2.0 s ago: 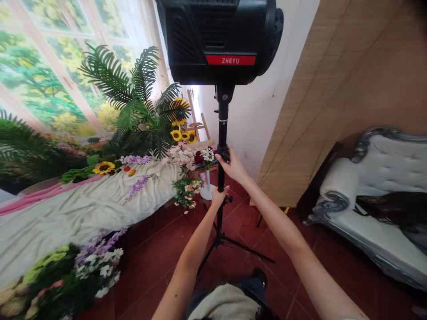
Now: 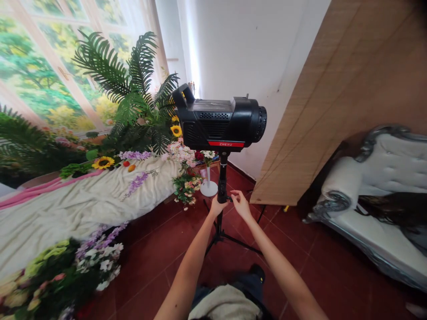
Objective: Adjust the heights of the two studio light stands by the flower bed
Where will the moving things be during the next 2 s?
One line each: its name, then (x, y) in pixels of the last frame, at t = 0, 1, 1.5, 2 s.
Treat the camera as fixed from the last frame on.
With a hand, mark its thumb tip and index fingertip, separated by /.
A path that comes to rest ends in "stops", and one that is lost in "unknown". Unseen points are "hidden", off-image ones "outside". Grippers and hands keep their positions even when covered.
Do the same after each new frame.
right hand: (233, 195)/(232, 193) (232, 197)/(234, 203) (231, 193)/(232, 203) (231, 201)/(237, 201)

